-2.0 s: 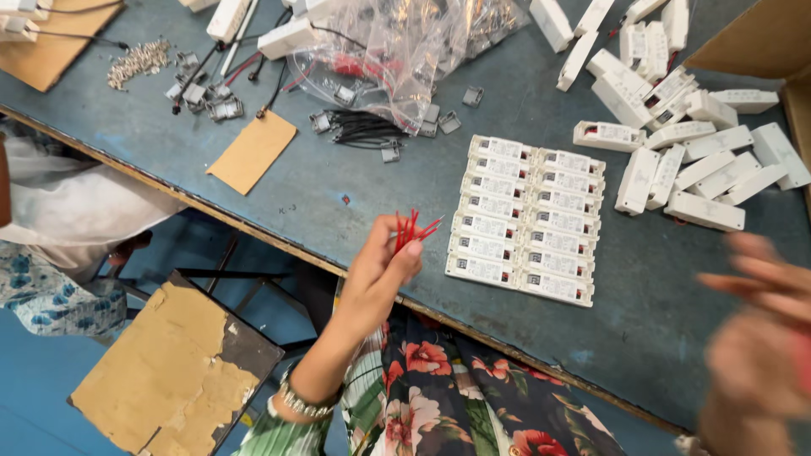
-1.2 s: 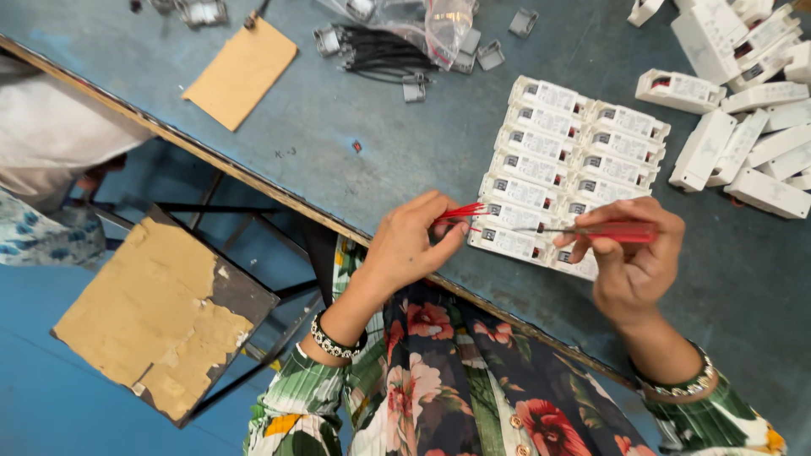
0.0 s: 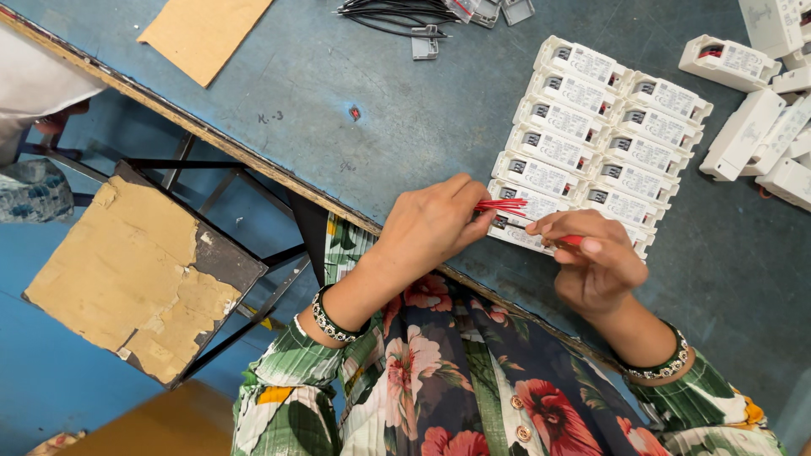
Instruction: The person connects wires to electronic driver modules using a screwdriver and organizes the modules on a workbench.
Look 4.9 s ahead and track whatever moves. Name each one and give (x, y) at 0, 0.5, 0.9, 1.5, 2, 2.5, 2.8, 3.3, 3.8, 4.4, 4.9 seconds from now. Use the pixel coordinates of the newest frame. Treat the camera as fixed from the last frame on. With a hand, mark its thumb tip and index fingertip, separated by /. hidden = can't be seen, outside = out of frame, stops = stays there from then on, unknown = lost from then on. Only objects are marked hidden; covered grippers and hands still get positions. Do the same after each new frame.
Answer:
red-handled screwdriver: (564, 238) (592, 224) (611, 195) (592, 188) (575, 205) (580, 204) (578, 203) (588, 185) (601, 146) (588, 160) (580, 162)
bunch of short red wires: (499, 205) (494, 199) (474, 161) (482, 173) (489, 174) (486, 173) (493, 174) (485, 164) (487, 133) (492, 132) (500, 144)
left hand: (493, 214)/(479, 204) (491, 208)/(476, 199) (476, 171)/(472, 162) (486, 186)/(478, 173) (492, 187)/(479, 173) (491, 185)/(478, 175) (494, 185)/(481, 174) (492, 171)/(480, 162) (489, 148)/(486, 134) (493, 146)/(485, 132) (504, 155)/(491, 141)
right hand: (557, 251)/(592, 239) (597, 235)/(640, 210) (605, 210)/(651, 183) (584, 203)/(628, 172) (569, 220)/(604, 204) (574, 220)/(606, 202) (571, 221)/(605, 202) (588, 201)/(630, 169) (594, 158)/(636, 125) (574, 171)/(611, 150) (568, 176)/(601, 159)

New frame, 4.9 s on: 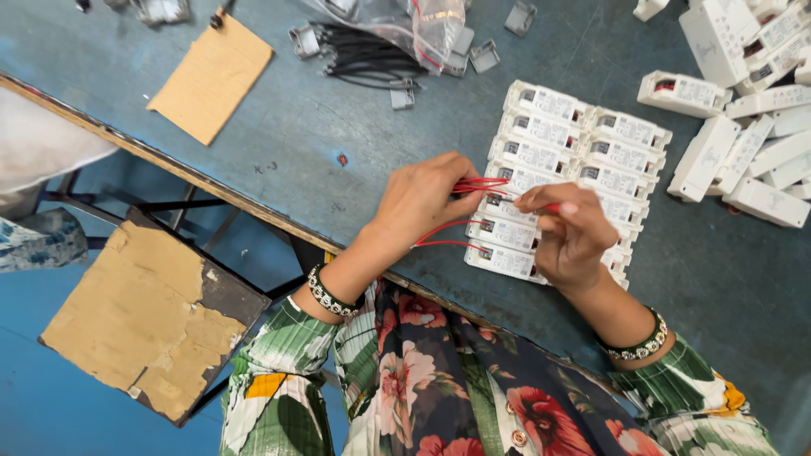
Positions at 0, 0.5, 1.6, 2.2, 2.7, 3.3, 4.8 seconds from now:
red-handled screwdriver: (549, 208) (589, 158) (565, 154) (607, 133) (584, 105) (581, 103) (598, 73)
bunch of short red wires: (478, 185) (480, 144) (489, 141) (477, 105) (483, 101) (495, 100) (501, 66)
left hand: (482, 196)/(469, 182) (484, 151)/(472, 145) (491, 150)/(475, 139) (486, 113)/(480, 116) (489, 116)/(482, 103) (500, 114)/(488, 103) (501, 81)/(499, 65)
right hand: (539, 220)/(567, 206) (592, 166)/(631, 140) (562, 167)/(596, 147) (605, 144)/(646, 116) (576, 121)/(616, 82) (575, 123)/(609, 90) (589, 88)/(629, 51)

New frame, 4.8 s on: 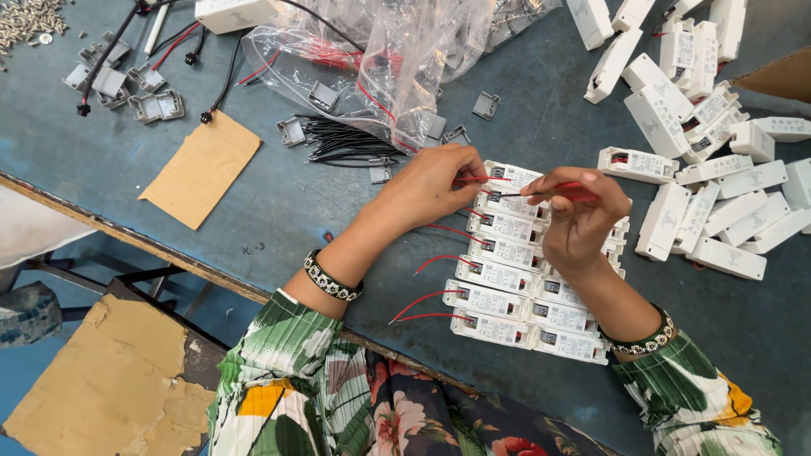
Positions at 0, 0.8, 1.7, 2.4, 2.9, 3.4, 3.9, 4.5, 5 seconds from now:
red-handled screwdriver: (560, 193) (584, 169) (561, 165) (551, 162) (772, 134) (663, 299) (634, 307) (623, 310) (617, 307)
bunch of short red wires: (478, 179) (483, 165) (490, 168) (492, 168) (460, 267) stops
bunch of short black wires: (348, 141) (348, 141) (348, 141) (348, 141) (348, 141) (348, 141) (348, 141) (362, 148) (373, 154)
small gray plastic cap: (380, 172) (380, 172) (380, 172) (380, 172) (389, 203) (396, 227) (402, 248) (373, 254) (343, 260)
left hand: (479, 190)/(476, 176) (482, 166)/(479, 161) (486, 161)/(478, 158) (489, 164)/(477, 159) (403, 148)/(402, 136) (400, 180)/(394, 169) (385, 218)/(392, 211) (375, 175)/(369, 139) (368, 164)/(364, 147)
right hand: (554, 204)/(583, 178) (578, 176)/(613, 151) (553, 170)/(580, 146) (540, 165)/(566, 140) (764, 147)/(793, 111) (674, 297)/(679, 267) (637, 297)/(627, 270) (621, 294)/(612, 268) (618, 297)/(611, 270)

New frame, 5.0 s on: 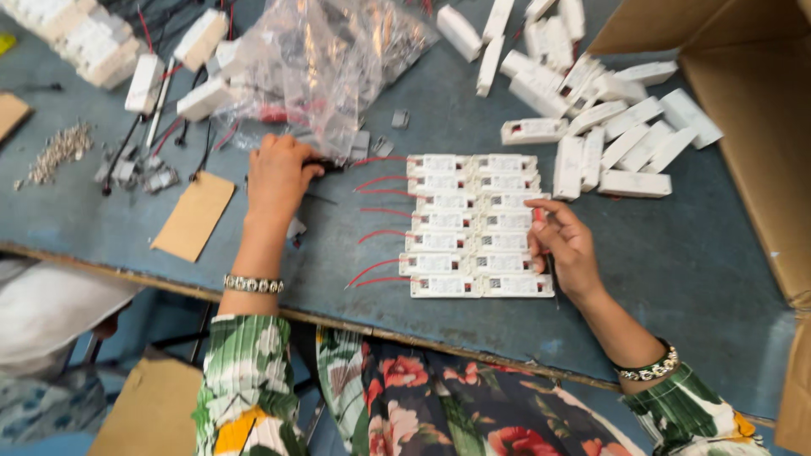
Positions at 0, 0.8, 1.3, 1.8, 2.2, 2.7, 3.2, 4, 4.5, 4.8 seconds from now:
red-handled screwdriver: (542, 234) (557, 240) (528, 226) (471, 265) (463, 278) (461, 285) (491, 236) (453, 237) (445, 245) (438, 255)
bunch of short black wires: (323, 162) (356, 175) (409, 274) (418, 276) (423, 279) (428, 279) (378, 248) (414, 250) (406, 241) (411, 241)
left hand: (320, 170)/(315, 158) (364, 150)/(373, 149) (410, 279)/(406, 263) (413, 288)/(405, 278) (420, 288)/(408, 281) (424, 288)/(413, 282) (375, 262)/(377, 250) (407, 261)/(404, 250) (407, 257)/(398, 236) (409, 257)/(400, 239)
right hand: (539, 225)/(529, 206) (552, 222)/(543, 203) (530, 226)/(531, 211) (470, 276)/(490, 254) (464, 292)/(480, 272) (459, 294)/(474, 280) (492, 241)/(514, 219) (451, 245)/(466, 221) (444, 258)/(459, 234) (434, 266)/(448, 250)

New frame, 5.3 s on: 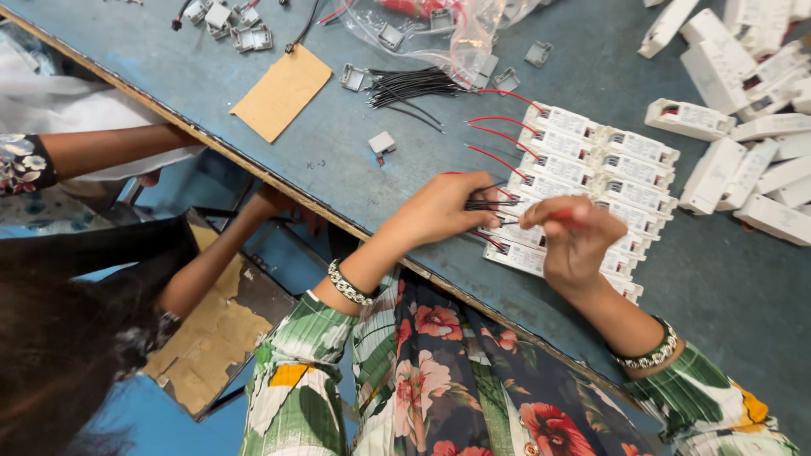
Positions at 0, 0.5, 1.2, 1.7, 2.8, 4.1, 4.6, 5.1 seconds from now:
red-handled screwdriver: (555, 217) (617, 198) (563, 216) (589, 214) (598, 214) (653, 200) (625, 175) (571, 192)
bunch of short black wires: (487, 203) (483, 191) (499, 100) (539, 150) (534, 142) (490, 165) (490, 183) (510, 187)
left hand: (494, 223)/(486, 200) (476, 198)/(479, 187) (503, 87)/(529, 71) (537, 127)/(562, 111) (528, 142)/(546, 144) (499, 183)/(492, 176) (485, 196)/(482, 185) (492, 202)/(495, 186)
right hand: (546, 225)/(579, 209) (614, 201)/(652, 181) (536, 219)/(534, 206) (533, 213)/(563, 199) (538, 212)/(573, 199) (679, 180)/(648, 162) (630, 174)/(668, 146) (569, 195)/(589, 173)

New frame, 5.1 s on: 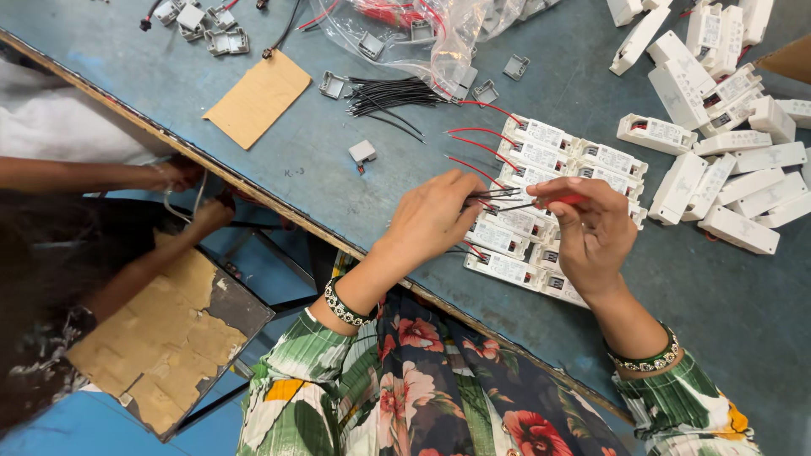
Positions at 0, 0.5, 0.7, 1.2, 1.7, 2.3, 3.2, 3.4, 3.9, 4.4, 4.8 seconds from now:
red-handled screwdriver: (555, 200) (552, 206) (550, 213) (548, 230) (603, 187) (583, 187) (569, 192) (567, 189) (558, 186) (566, 184) (546, 184)
bunch of short black wires: (494, 194) (490, 192) (493, 195) (502, 204) (474, 192) (501, 177) (497, 174) (498, 176) (498, 177) (497, 177) hidden
left hand: (477, 207)/(480, 192) (472, 207)/(475, 187) (472, 213)/(475, 191) (489, 216)/(488, 198) (469, 196)/(464, 192) (497, 185)/(492, 170) (491, 186)/(482, 178) (493, 187)/(480, 178) (495, 187)/(483, 180) (495, 187)/(482, 179) (487, 182)/(479, 168)
right hand: (553, 202)/(572, 182) (548, 208)/(568, 187) (542, 213)/(565, 195) (527, 223)/(546, 217) (604, 187)/(633, 171) (580, 184)/(602, 167) (562, 188)/(582, 173) (558, 186)/(578, 172) (551, 183)/(569, 164) (558, 184)/(580, 167) (537, 175)/(548, 171)

